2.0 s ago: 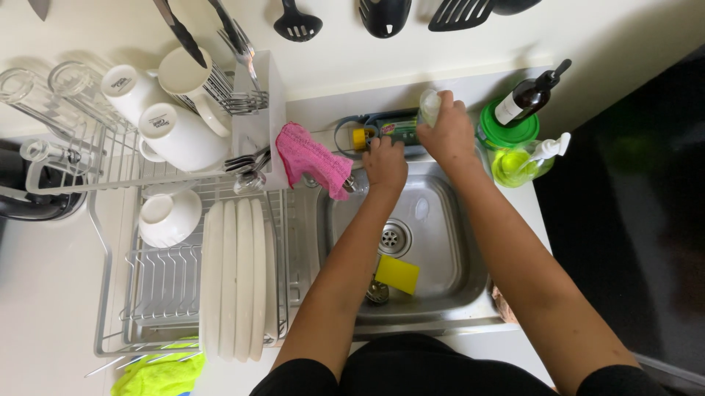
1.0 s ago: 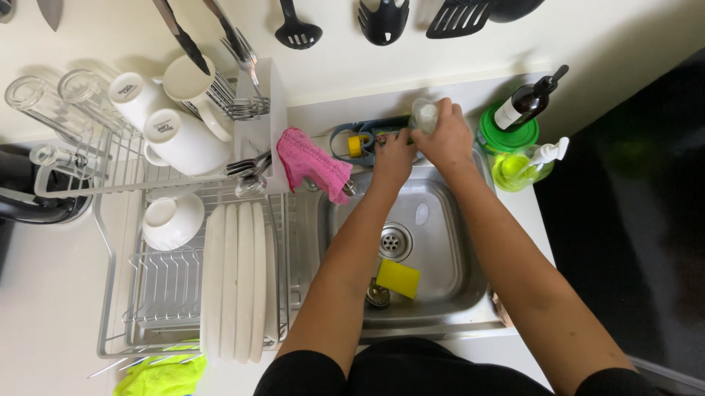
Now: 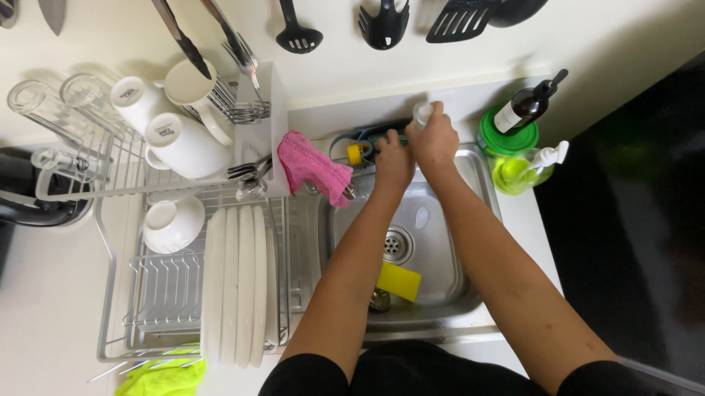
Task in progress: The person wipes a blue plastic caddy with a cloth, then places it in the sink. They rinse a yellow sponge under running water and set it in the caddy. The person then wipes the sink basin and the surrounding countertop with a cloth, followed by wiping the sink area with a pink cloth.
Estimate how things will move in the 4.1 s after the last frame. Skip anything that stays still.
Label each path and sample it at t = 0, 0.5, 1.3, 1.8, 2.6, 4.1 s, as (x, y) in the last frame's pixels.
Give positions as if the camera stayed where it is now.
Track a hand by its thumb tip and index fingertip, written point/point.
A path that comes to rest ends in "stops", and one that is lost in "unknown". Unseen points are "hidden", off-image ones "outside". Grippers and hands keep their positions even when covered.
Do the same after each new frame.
clear plastic bottle: (422, 117) (468, 119) stops
yellow and green sponge: (400, 283) (400, 283) (400, 283) (400, 283) (373, 250) (377, 234)
left hand: (410, 156)/(409, 148) (391, 163)/(392, 154) (433, 153)/(437, 146) (418, 204)/(418, 182) (354, 243)/(357, 242) (373, 212)/(367, 199)
right hand: (412, 126)/(434, 109) (434, 147)/(461, 117) (457, 165)/(476, 148) (418, 228)/(423, 215) (378, 255)/(376, 235) (360, 209)/(353, 205)

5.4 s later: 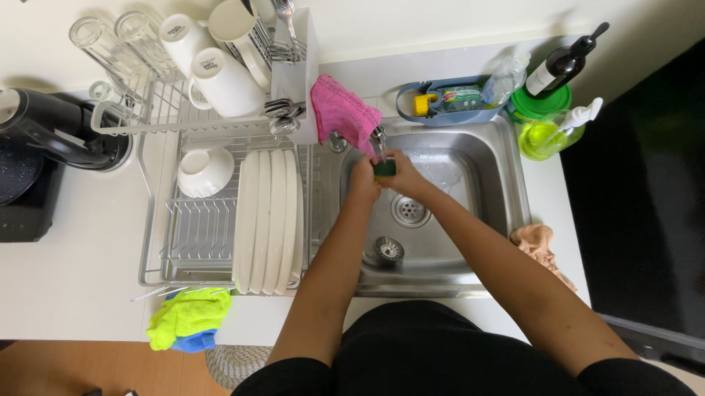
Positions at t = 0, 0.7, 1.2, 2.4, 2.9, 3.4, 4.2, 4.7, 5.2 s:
yellow and green sponge: (384, 168) (389, 176) hidden (394, 169) hidden hidden (405, 212) (434, 175) (426, 150)
left hand: (369, 153)/(380, 155) (386, 157)/(387, 158) (374, 147)/(386, 152) (391, 149)/(394, 155) (378, 175)/(387, 185) (380, 197)/(393, 205) (398, 194)/(408, 202) (415, 179)/(418, 177) (418, 139)/(429, 141)
right hand: (382, 180)/(385, 155) (383, 159)/(374, 159) (364, 160)/(374, 164) (407, 149)/(401, 146) (402, 189)/(399, 188) (403, 216)/(401, 215) (405, 225)/(408, 209) (450, 182)/(441, 170) (430, 168)/(438, 136)

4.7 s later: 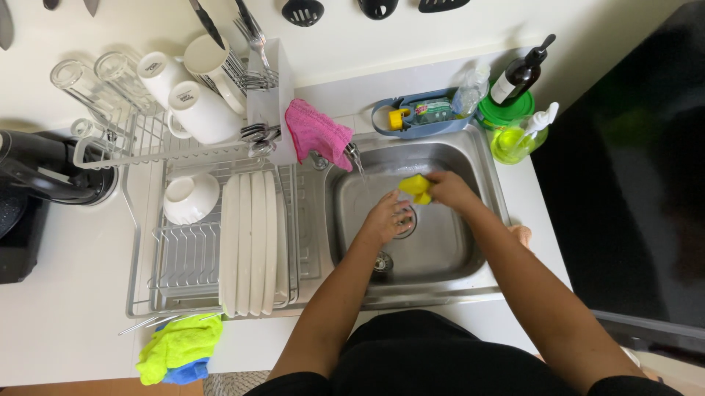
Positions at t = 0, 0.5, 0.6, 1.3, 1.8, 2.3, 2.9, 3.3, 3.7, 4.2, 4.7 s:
yellow and green sponge: (415, 188) (406, 164) (408, 151) (416, 107) (425, 115) stops
left hand: (395, 192)/(399, 190) (396, 155)/(406, 156) (399, 146)/(410, 145) (411, 137)/(417, 135) (375, 198)/(378, 196) (353, 188)/(357, 188) (368, 206)/(367, 205) (391, 242)/(381, 206) (391, 277)/(383, 243) (371, 328)/(358, 297) (261, 380)/(243, 352)
right hand: (428, 193)/(420, 182) (408, 180)/(413, 150) (411, 169)/(416, 142) (420, 131)/(415, 114) (389, 179)/(383, 173) (348, 136)/(343, 122) (379, 192)/(385, 188) (394, 237)/(390, 202) (392, 271)/(389, 236) (371, 321)/(365, 285) (267, 373)/(259, 334)

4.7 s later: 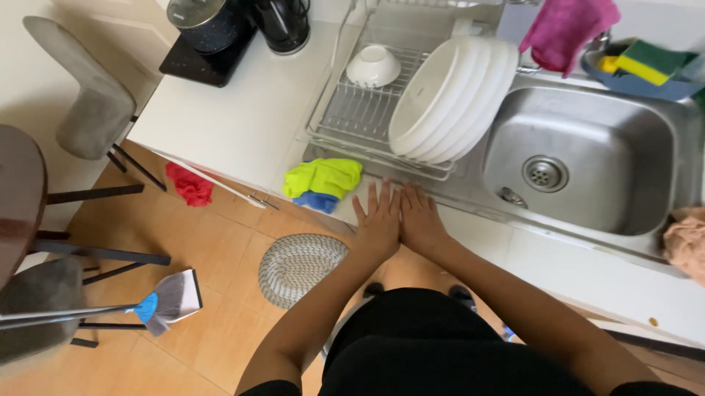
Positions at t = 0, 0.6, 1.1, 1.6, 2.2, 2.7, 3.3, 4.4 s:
neon green and blue cloth bundle: (322, 181) (330, 179) (422, 195) (512, 196) (557, 159) (545, 161) (543, 162) (531, 161)
left hand: (399, 221)/(397, 189) (316, 203)/(328, 171) (402, 215)/(412, 190) (491, 215)/(510, 188) (555, 173)/(573, 144) (531, 180)/(531, 174) (499, 172)/(496, 172) (697, 200)/(704, 185)
right hand: (398, 224)/(405, 189) (334, 205)/(326, 178) (424, 212)/(419, 200) (523, 215)/(522, 201) (591, 178)/(587, 152) (575, 187)/(569, 169) (554, 191)/(544, 180) (699, 220)/(691, 197)

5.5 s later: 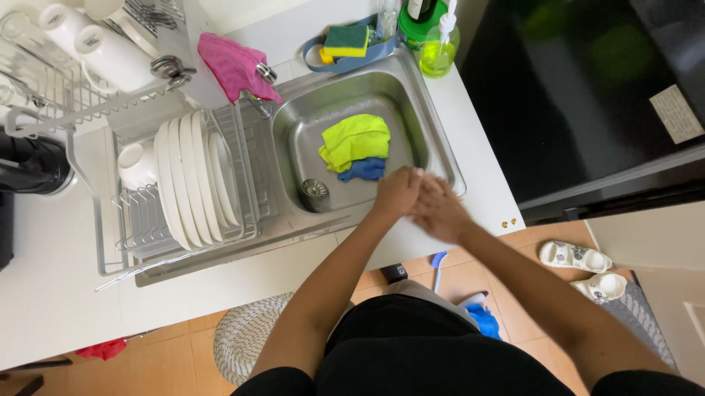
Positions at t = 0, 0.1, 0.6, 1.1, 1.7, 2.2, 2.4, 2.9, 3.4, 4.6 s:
peach cloth: (426, 196) (443, 179) (459, 158) (474, 186) (375, 234) (364, 235) (407, 217) (477, 200) (401, 222) (215, 256)
left hand: (416, 169)/(412, 173) (435, 172)/(428, 166) (488, 186)/(479, 158) (476, 212)/(479, 187) (377, 266)/(379, 237) (378, 270)/(370, 233) (422, 255)/(413, 216) (496, 240)/(482, 194) (422, 264)/(393, 222) (224, 255)/(208, 240)
right hand: (408, 218)/(402, 202) (426, 203)/(419, 185) (475, 196)/(471, 169) (453, 226)/(465, 195) (358, 275)/(369, 243) (364, 271)/(364, 246) (405, 251)/(407, 226) (461, 230)/(473, 196) (397, 251)/(398, 218) (196, 285)/(189, 249)

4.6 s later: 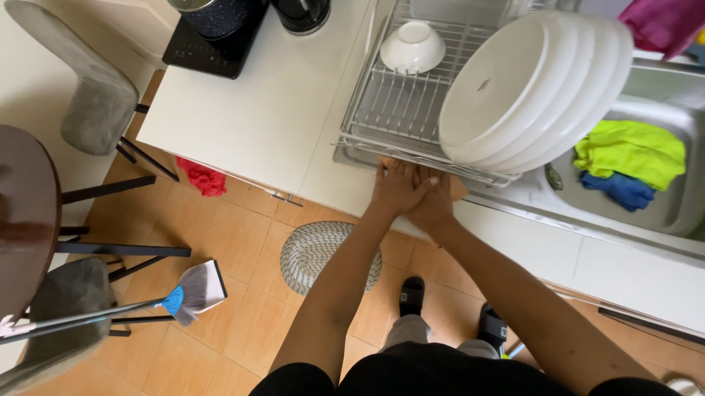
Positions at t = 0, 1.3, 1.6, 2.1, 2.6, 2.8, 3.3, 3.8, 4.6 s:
peach cloth: (422, 177) (447, 191) (554, 211) (521, 164) (535, 112) (536, 110) (535, 103) (563, 70) (547, 195)
left hand: (436, 183)/(416, 157) (466, 222)/(438, 181) (573, 252)/(553, 199) (549, 171)/(520, 136) (561, 89)/(539, 65) (565, 82)/(538, 56) (565, 87)/(538, 54) (639, 56)/(620, 45) (596, 162)/(568, 159)
right hand: (396, 195)/(410, 157) (434, 226)/(441, 192) (524, 246)/(547, 209) (511, 189)/(530, 146) (519, 134)/(519, 94) (518, 122)/(524, 85) (535, 98)/(552, 71) (579, 65)/(580, 58) (530, 200)/(523, 192)

